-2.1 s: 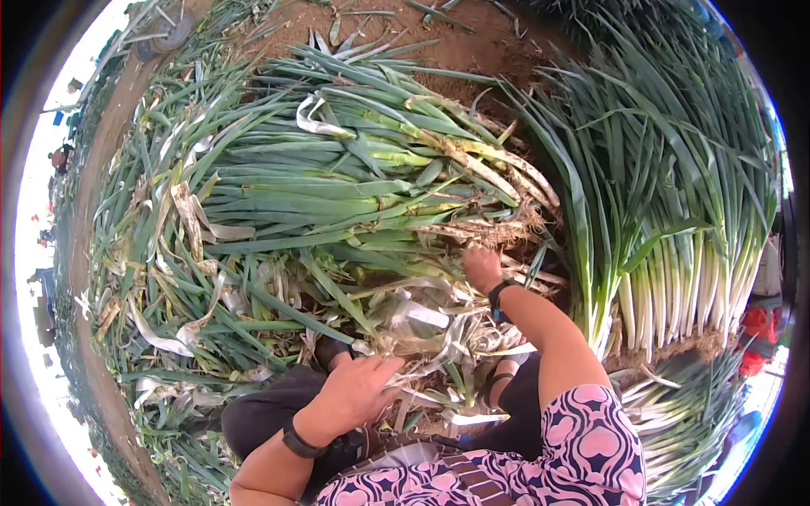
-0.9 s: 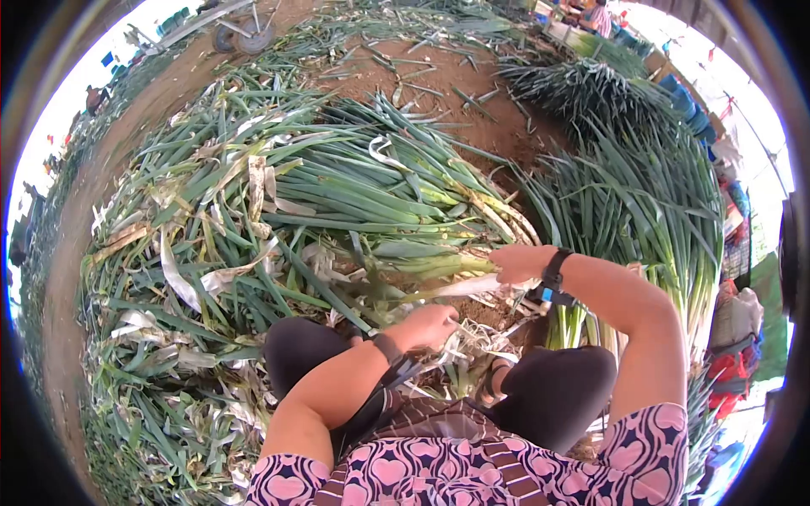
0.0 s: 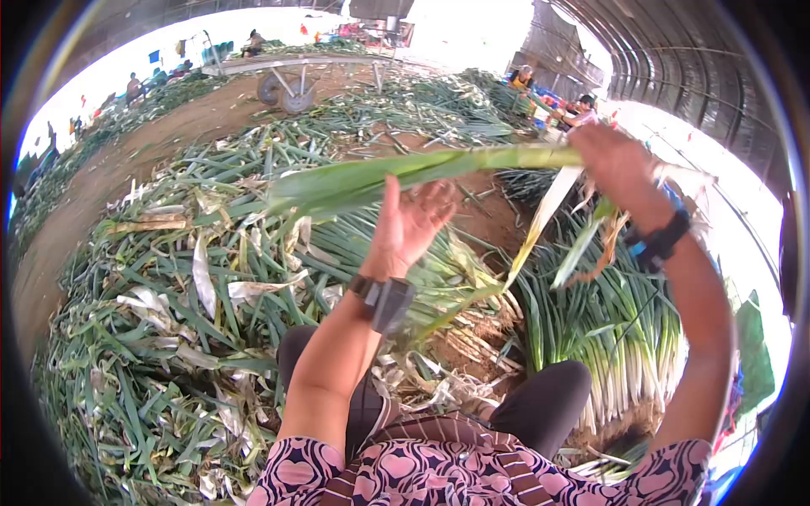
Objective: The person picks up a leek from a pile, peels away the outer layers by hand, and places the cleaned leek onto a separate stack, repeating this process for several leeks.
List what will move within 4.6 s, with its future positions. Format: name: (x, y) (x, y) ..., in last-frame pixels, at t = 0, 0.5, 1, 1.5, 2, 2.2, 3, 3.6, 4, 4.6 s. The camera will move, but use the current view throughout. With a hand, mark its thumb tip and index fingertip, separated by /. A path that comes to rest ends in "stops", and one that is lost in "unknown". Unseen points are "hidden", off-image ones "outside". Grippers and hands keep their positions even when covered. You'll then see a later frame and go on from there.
leek with long white stalk: (494, 158) (347, 288) (364, 295) (335, 299) (290, 299) (282, 300) (307, 287) (316, 295) (328, 294) (354, 268)
left hand: (393, 179)/(429, 179) (313, 256)/(332, 249) (332, 255)/(349, 255) (279, 262)/(299, 248) (212, 276)/(231, 257) (204, 285)/(223, 265) (244, 258)/(276, 247) (262, 253)/(282, 236) (267, 250)/(299, 246) (346, 263)/(351, 260)
right hand: (585, 157)/(577, 146) (364, 300)/(368, 293) (381, 286)/(380, 292) (482, 311)/(473, 319) (604, 327)/(614, 324) (590, 326)/(594, 325) (332, 296)/(330, 289) (335, 301)/(335, 299) (344, 289)/(339, 309) (376, 270)/(380, 271)

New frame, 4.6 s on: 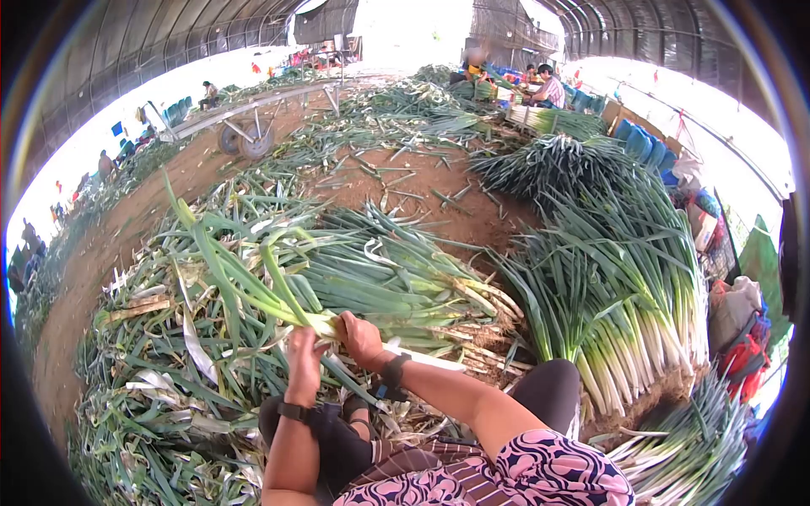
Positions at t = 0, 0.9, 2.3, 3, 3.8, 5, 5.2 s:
leek with long white stalk: (316, 325) (315, 336) (319, 330) (313, 322) (285, 341) (278, 336) (277, 328)
green outer leek leaf with pale sheath: hidden hidden hidden (368, 324) (489, 299) (195, 199) hidden
left hand: (301, 327)/(308, 321) (331, 342)/(325, 328) (340, 338)/(331, 326) (334, 330)/(323, 323) (271, 330)/(268, 331) (287, 337)/(280, 328) (273, 322)/(276, 319)
right hand: (336, 324)/(342, 323) (339, 343)/(346, 342) (341, 338)/(349, 342) (354, 327)/(352, 326) (497, 294)/(491, 296) (281, 281)/(286, 269) (329, 354)/(338, 342)

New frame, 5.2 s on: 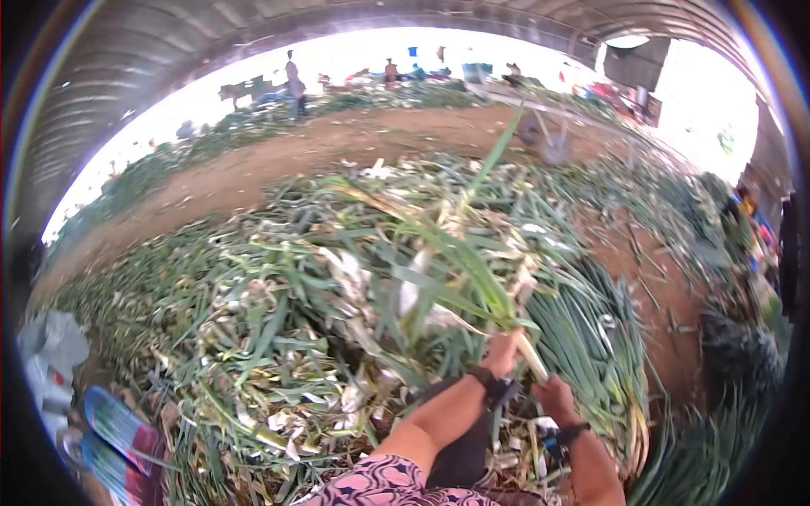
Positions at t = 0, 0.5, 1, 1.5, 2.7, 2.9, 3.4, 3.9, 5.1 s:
leek with long white stalk: (516, 334) (544, 368) (537, 386) (547, 385) (538, 382) (528, 383) (535, 380) (510, 351) (511, 351)
white strip of leek skin: hidden hidden hidden hidden hidden hidden (640, 472) (680, 348) (541, 332)
left hand: (520, 328)/(522, 327) (432, 265)/(439, 273) (528, 374)/(532, 384) (554, 389)/(561, 389) (546, 408)/(549, 398) (538, 397)/(539, 389) (521, 370)/(522, 361) (509, 355)/(513, 339) (523, 365)/(524, 352)
right hand: (534, 388)/(547, 385) (576, 411)/(587, 407) (567, 420)/(578, 414) (578, 425)/(582, 421) (584, 422)/(588, 424) (618, 439)/(619, 442) (665, 479)/(665, 483) (679, 367)/(685, 360) (546, 382)/(548, 382)

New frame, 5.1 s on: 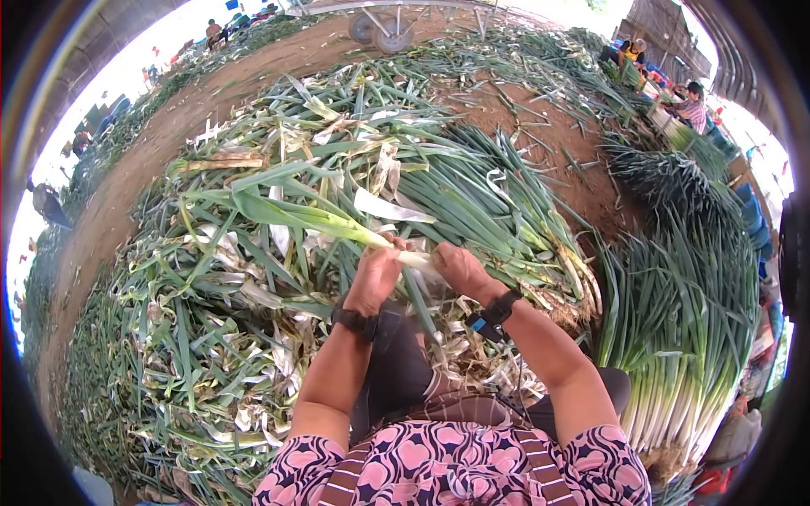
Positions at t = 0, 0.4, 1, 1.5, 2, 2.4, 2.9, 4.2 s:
leek with long white stalk: (380, 243) (383, 251) (383, 254) (374, 259) (381, 253) (380, 244) (401, 242) (398, 243)
left hand: (397, 252)/(391, 239) (388, 239)/(385, 241) (375, 228)/(383, 250) (351, 230)/(361, 251) (361, 230)/(367, 237) (383, 232)/(386, 229) (397, 233)/(402, 225) (397, 236)/(397, 230)
right hand: (438, 259)/(440, 258) (441, 257)/(443, 265) (462, 249)/(463, 263) (575, 289)/(585, 291) (619, 265)/(616, 262) (448, 290)/(452, 267) (472, 290)/(466, 309) (505, 299)/(508, 291)

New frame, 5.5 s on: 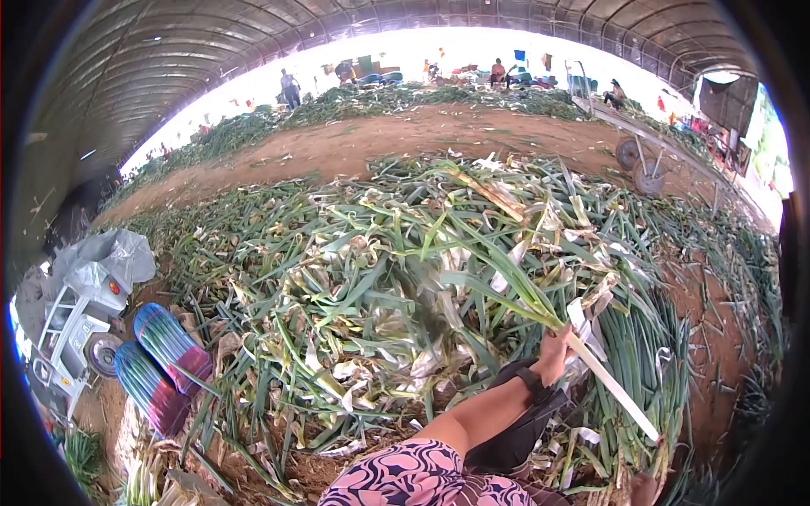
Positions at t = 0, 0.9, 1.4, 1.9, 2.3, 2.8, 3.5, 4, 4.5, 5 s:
leek with long white stalk: (567, 335) (585, 348) (621, 391) (652, 439) (693, 491) hidden outside outside outside hidden
left hand: (569, 325)/(568, 327) (587, 328)/(593, 333) (574, 318)/(587, 320) (576, 321)/(589, 324) (579, 310)/(587, 312) (617, 369)/(618, 375) (623, 410)/(620, 410) (622, 422)/(619, 422) (612, 428)/(609, 426) (595, 448)/(593, 444)
right hand: (638, 483)/(642, 479) (611, 424)/(624, 423) (649, 457)/(660, 446) (680, 492)/(695, 483) unknown

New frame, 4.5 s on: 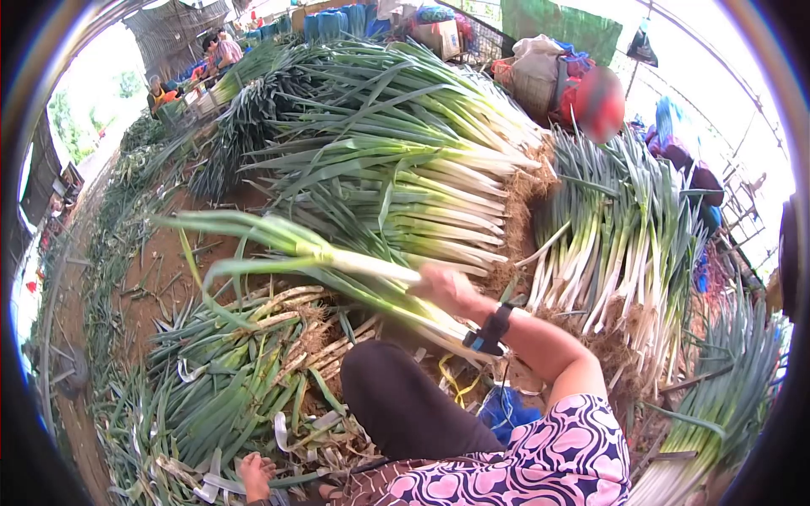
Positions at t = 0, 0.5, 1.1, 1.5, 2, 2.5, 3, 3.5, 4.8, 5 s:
leek with long white stalk: (335, 258) (432, 150) (432, 150) (432, 150) (432, 150) (432, 150) hidden hidden hidden hidden
left hand: (255, 454)/(256, 454) (280, 458)/(279, 456) (293, 460)/(293, 458) (301, 462)/(300, 461) (313, 447)/(313, 448) (319, 449)/(319, 450) (325, 450)/(323, 448) (325, 477)/(323, 472) outside outside
right hand: (411, 290)/(429, 283) (407, 180)/(414, 166) (387, 313)/(393, 313) (434, 191)/(439, 185) (448, 153)/(442, 147) (417, 154)/(420, 156) (298, 279)/(291, 281) (253, 432)/(250, 422) outside outside/(252, 505)

